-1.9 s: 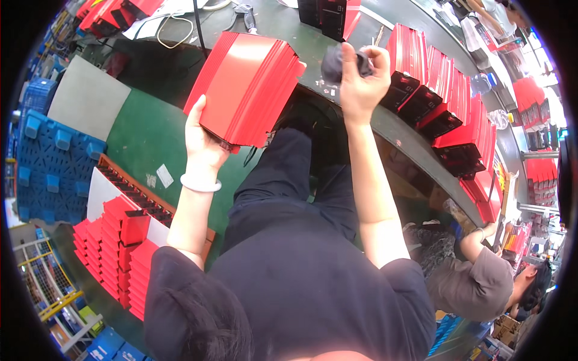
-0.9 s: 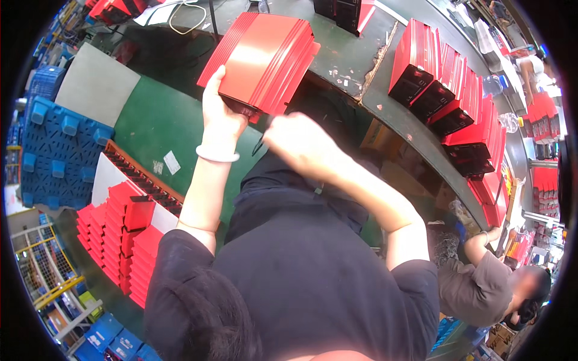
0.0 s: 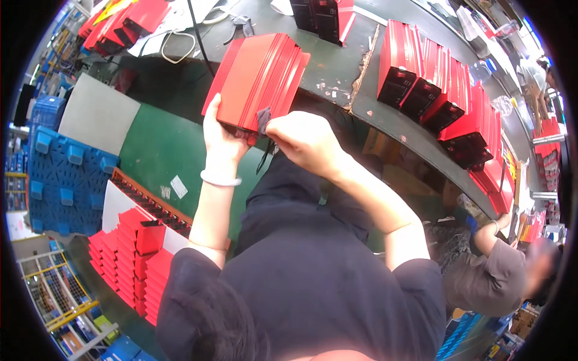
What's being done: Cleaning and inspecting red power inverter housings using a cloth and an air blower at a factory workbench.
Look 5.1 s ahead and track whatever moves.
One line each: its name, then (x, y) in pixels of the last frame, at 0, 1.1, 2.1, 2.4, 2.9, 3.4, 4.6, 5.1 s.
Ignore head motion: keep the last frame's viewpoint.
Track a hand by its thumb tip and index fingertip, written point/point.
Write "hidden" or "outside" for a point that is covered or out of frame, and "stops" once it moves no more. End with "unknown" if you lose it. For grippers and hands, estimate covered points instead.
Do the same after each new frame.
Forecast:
red power inverter: (256, 84) (266, 121) (234, 115) (229, 113) (235, 108) (230, 123) (297, 143) (299, 138)
dark grey cloth: (265, 121) (334, 121) (300, 105) (286, 126) (276, 83) (339, 160) hidden hidden
left hand: (216, 94)/(240, 89) (219, 134)/(236, 110) (197, 135)/(204, 110) (197, 133)/(202, 109) (205, 127)/(205, 104) (190, 146)/(201, 117) (231, 112)/(269, 123) (236, 107)/(274, 117)
right hand: (277, 137)/(273, 130) (339, 122)/(335, 107) (307, 105)/(299, 92) (300, 133)/(296, 127) (286, 92)/(284, 82) (329, 145)/(315, 133) (333, 135)/(312, 134) (338, 131)/(317, 129)

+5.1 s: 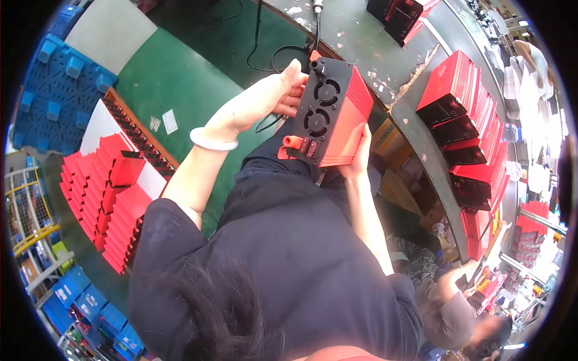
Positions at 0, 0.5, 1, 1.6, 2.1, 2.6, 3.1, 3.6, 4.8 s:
red power inverter: (331, 114) (338, 99) (321, 140) (312, 147) (305, 141) (301, 138) (302, 142) (313, 145) (297, 137)
dark grey cloth: hidden hidden (352, 159) (353, 126) (327, 134) (319, 137) (319, 143) (319, 117) hidden
left hand: (290, 56)/(316, 83) (321, 138)/(314, 77) (293, 155)/(321, 103) (282, 158)/(308, 126) (286, 156)/(300, 112) (289, 152)/(306, 101) (287, 156)/(305, 96) (285, 156)/(304, 96) (268, 151)/(282, 94)
right hand: (366, 122)/(345, 111) (367, 123)/(341, 108) (351, 162)/(358, 143) (348, 134)/(358, 131) (334, 142)/(332, 131) (340, 156)/(328, 134) (342, 160)/(327, 140) (340, 125)/(331, 114) (326, 173)/(335, 132)

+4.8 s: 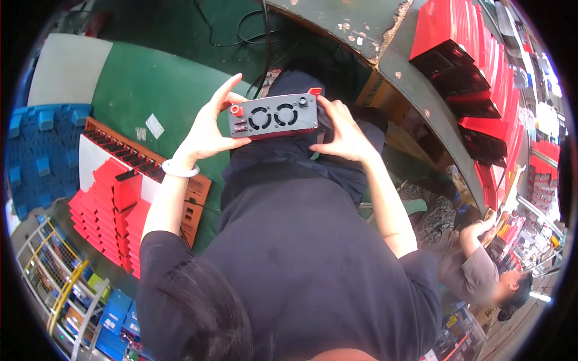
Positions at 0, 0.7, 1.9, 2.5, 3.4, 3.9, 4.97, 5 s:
red power inverter: (275, 116) (284, 100) (303, 103) (305, 104) (306, 105) (305, 104) (355, 126) (364, 133)
dark grey cloth: hidden hidden hidden hidden (358, 136) (390, 325) (392, 242) (392, 241)
left hand: (246, 141)/(242, 76) (236, 116)/(227, 30) (278, 119)/(292, 55) (284, 120)/(292, 62) (283, 117)/(282, 82) (282, 116)/(283, 80) (345, 107)/(357, 76) (356, 108)/(366, 86)
right hand: (318, 145)/(318, 99) (339, 96)/(330, 90) (336, 102)/(335, 96) (334, 106)/(333, 101) (369, 124)/(367, 116) outside (412, 240)/(414, 234) (408, 240)/(412, 236)

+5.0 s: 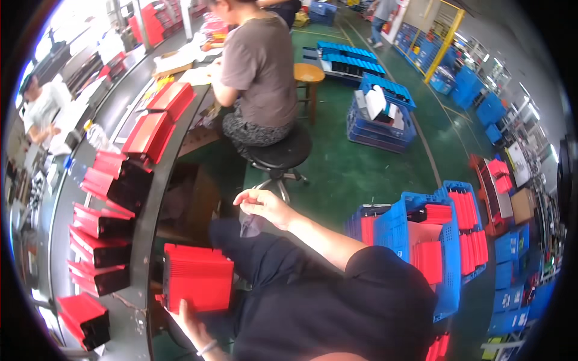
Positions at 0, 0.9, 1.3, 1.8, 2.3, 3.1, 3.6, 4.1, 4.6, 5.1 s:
red power inverter: (197, 278) (220, 172) (213, 180) (206, 187) (208, 195) (205, 192) (203, 201) (214, 201) (234, 203) (280, 174)
dark grey cloth: (249, 224) (285, 205) (330, 240) (303, 198) (273, 152) (257, 173) (236, 171) (272, 198) hidden hidden
left hand: (181, 301)/(167, 293) (189, 200)/(213, 185) (184, 206)/(211, 190) (178, 211)/(206, 190) (181, 213)/(210, 191) (180, 217)/(203, 197) (179, 217)/(196, 199) (187, 215)/(208, 200) (205, 215)/(201, 207) (225, 216)/(217, 209)
right hand: (239, 209)/(234, 206) (275, 185)/(270, 188) (323, 211)/(303, 221) (378, 318)/(380, 349) (270, 160)/(276, 123) (244, 177)/(243, 170) (224, 172)/(227, 166) (262, 191)/(254, 187) (255, 208)/(252, 190) (311, 180)/(294, 180)

